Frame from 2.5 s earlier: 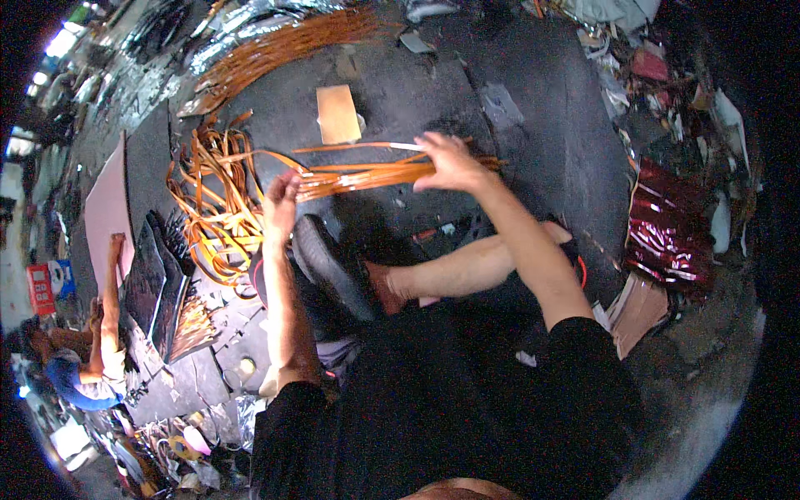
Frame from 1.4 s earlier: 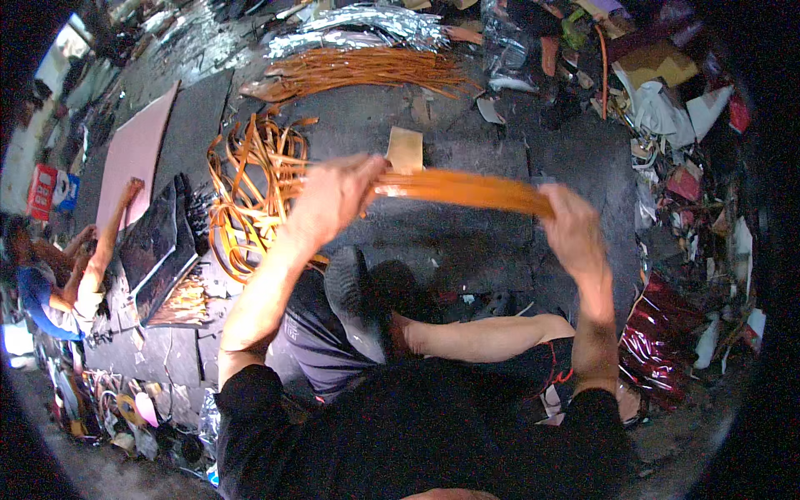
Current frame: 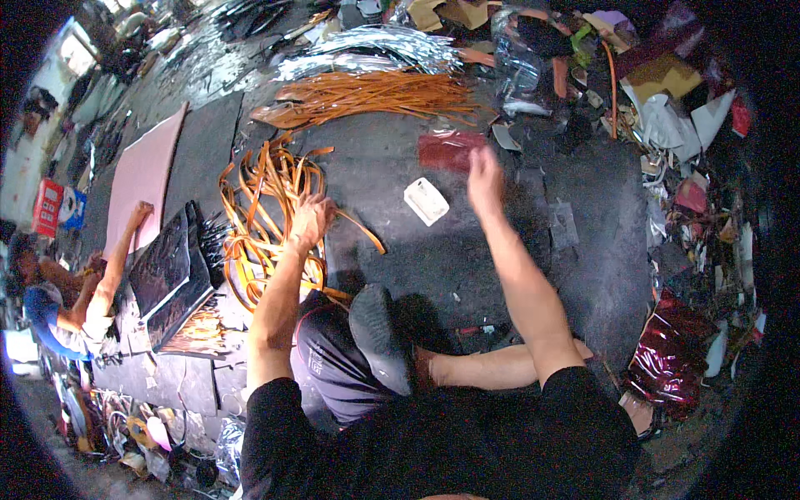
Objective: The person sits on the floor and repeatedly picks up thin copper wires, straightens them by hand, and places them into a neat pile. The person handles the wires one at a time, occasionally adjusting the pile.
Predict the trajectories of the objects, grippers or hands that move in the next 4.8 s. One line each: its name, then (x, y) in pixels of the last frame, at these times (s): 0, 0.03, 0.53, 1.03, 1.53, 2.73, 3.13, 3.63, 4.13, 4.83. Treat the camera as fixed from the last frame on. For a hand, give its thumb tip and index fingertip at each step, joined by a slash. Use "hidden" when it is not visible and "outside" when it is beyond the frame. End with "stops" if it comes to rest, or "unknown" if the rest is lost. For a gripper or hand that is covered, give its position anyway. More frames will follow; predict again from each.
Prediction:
glossy dark red card with tan back: (450, 151) (460, 141) (462, 120) stops
thin copper-colored strip: (344, 215) (346, 213) (353, 234) (423, 256) (459, 232) (467, 237) (467, 237) (467, 237) (456, 227) (443, 218)
left hand: (328, 212)/(331, 203) (328, 211)/(331, 202) (324, 224)/(330, 212) (410, 260)/(403, 252) (410, 238)/(409, 242) (271, 288)/(277, 281) (292, 267)/(295, 256) (314, 265)/(315, 256) (396, 237)/(393, 226) (389, 229)/(394, 224)
right hand: (454, 171)/(461, 160) (467, 160)/(481, 151) (414, 197)/(433, 166) (454, 265)/(456, 270) (523, 220)/(522, 218) (497, 317)/(501, 307) (502, 338)/(504, 329) (506, 324)/(506, 319) (445, 220)/(454, 190) (415, 194)/(420, 165)

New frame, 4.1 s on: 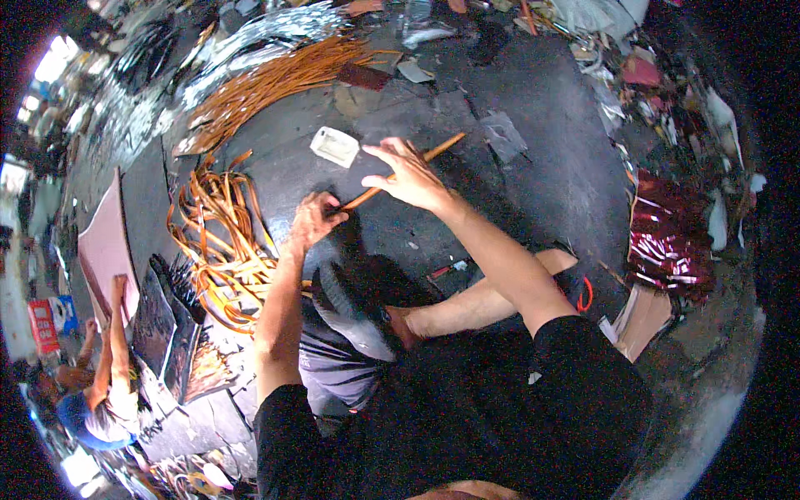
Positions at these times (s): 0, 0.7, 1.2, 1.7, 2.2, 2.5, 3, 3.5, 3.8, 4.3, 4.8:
thin copper-colored strip: (381, 185) (366, 182) (376, 177) (382, 174) (385, 176) (394, 169) (403, 164) (384, 175) (382, 180) (389, 176) (566, 87)
left hand: (336, 215)/(331, 206) (327, 210)/(330, 204) (326, 214)/(330, 206) (326, 211)/(331, 205) (329, 213)/(333, 209) (351, 193)/(353, 189) (352, 194)/(357, 187) (322, 211)/(328, 204) (304, 217)/(307, 217) (334, 210)/(330, 204) (546, 71)/(551, 74)
right hand: (366, 182)/(366, 150) (335, 168)/(331, 139) (356, 151)/(367, 143) (459, 159)/(457, 139) (352, 193)/(353, 175) (337, 171)/(338, 141) (403, 146)/(401, 139) (387, 197)/(383, 176) (338, 228)/(331, 206) (397, 229)/(393, 209) (423, 223)/(426, 197)

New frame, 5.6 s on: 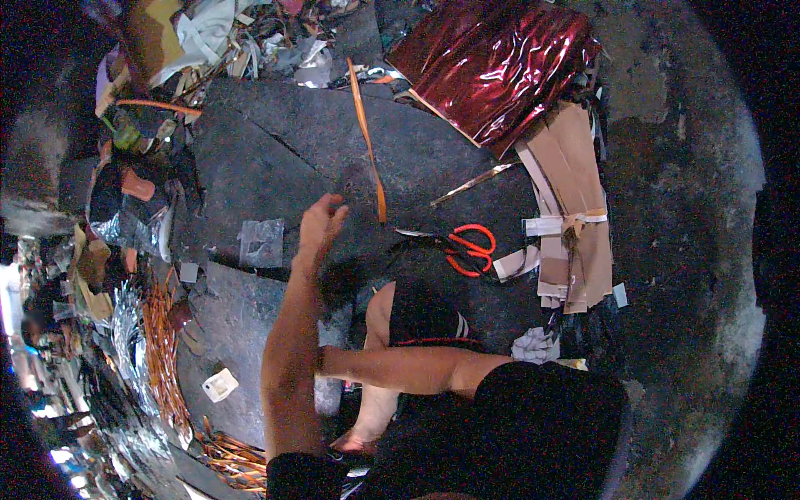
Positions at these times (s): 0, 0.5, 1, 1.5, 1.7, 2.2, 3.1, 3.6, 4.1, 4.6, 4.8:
thin copper-colored strip: hidden hidden hidden (224, 469) (257, 433) (255, 370) (254, 374) (251, 354) (251, 364) (246, 355) (249, 353)
left hand: (344, 206)/(336, 203) (202, 432)/(194, 425) (243, 433)/(244, 436) (235, 477)/(236, 474) (254, 463)/(258, 461) (256, 395)/(259, 392) (258, 400)/(252, 392) (260, 399)/(259, 391) (262, 407)/(261, 400) (258, 393)/(257, 387) (260, 392)/(258, 385)
right hand: (292, 382)/(284, 367) (299, 371)/(283, 355) (301, 376)/(286, 366) (233, 480)/(208, 470) (251, 428)/(242, 429) (233, 357)/(215, 344) (232, 399)/(225, 379) (254, 302)/(239, 288) (266, 359)/(249, 351) (232, 399)/(211, 380) (235, 396)/(221, 378)

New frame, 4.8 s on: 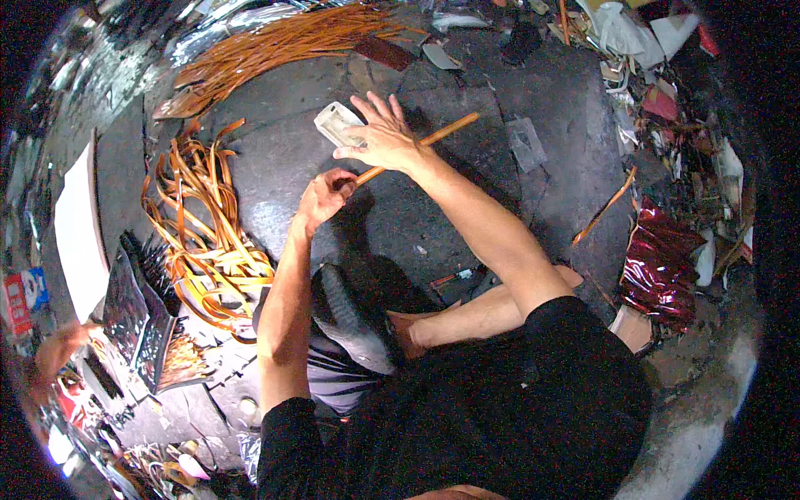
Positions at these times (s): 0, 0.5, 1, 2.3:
thin copper-colored strip: (398, 156) (399, 153) (376, 168) (674, 127)
left hand: (348, 186)/(351, 180) (348, 185)/(352, 179) (277, 213)/(278, 210) (675, 107)/(672, 112)
right hand: (339, 159)/(345, 131) (425, 168)/(424, 142) (328, 229)/(306, 205) (437, 191)/(440, 171)

